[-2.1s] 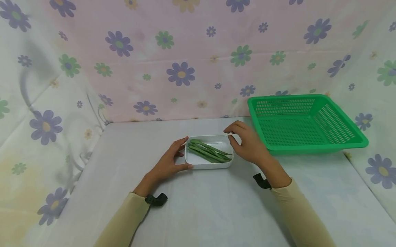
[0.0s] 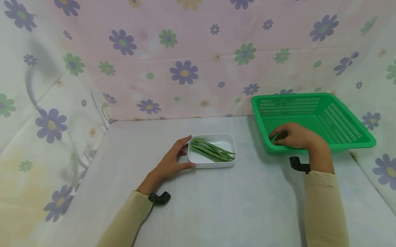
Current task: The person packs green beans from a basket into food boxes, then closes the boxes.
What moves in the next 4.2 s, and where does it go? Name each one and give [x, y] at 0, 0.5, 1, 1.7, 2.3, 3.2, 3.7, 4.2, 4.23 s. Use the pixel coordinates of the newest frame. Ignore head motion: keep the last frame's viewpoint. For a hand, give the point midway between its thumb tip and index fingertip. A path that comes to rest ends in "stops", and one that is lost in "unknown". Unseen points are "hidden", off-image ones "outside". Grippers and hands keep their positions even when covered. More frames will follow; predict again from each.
green bean: [276, 137] [275, 137] hidden hidden hidden [277, 138] [279, 132] [278, 129] [278, 128]
right hand: [267, 142] [266, 142] [266, 140] [267, 139] [268, 140] [268, 137] [266, 125] [267, 116] [267, 115]

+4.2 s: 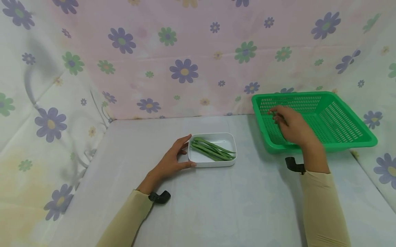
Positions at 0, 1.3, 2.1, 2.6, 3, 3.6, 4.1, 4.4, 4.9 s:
green bean: [279, 127] [240, 124] [216, 134] [209, 142] [209, 143] [209, 143] [213, 145] stops
left hand: [189, 150] [189, 150] [189, 150] [189, 150] [189, 150] [189, 150] [189, 150] [186, 145] [178, 130]
right hand: [267, 114] [232, 118] [209, 135] [205, 144] [207, 146] [208, 146] [223, 130] [226, 127] [231, 122]

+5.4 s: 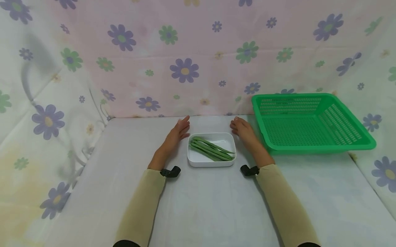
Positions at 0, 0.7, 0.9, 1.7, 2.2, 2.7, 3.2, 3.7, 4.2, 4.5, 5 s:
translucent plastic box lid: [211, 124] [211, 124] [211, 124] [211, 121] [212, 119] [211, 118] [212, 118] [212, 120] [212, 131] [211, 141] [211, 145]
left hand: [181, 118] [184, 121] [182, 121] [181, 120] [184, 119] [183, 118] [184, 119] [182, 122] [180, 131] [182, 138] [182, 142]
right hand: [230, 119] [228, 122] [228, 122] [232, 120] [231, 120] [230, 118] [233, 114] [235, 117] [233, 127] [232, 135] [232, 141]

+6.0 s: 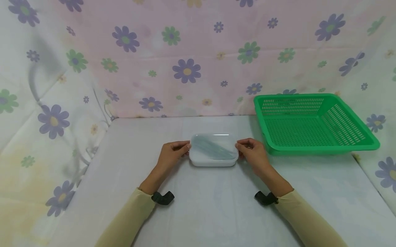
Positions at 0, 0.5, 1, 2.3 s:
left hand: [186, 144] [185, 145] [192, 134] [203, 139]
right hand: [233, 144] [233, 144] [227, 134] [215, 140]

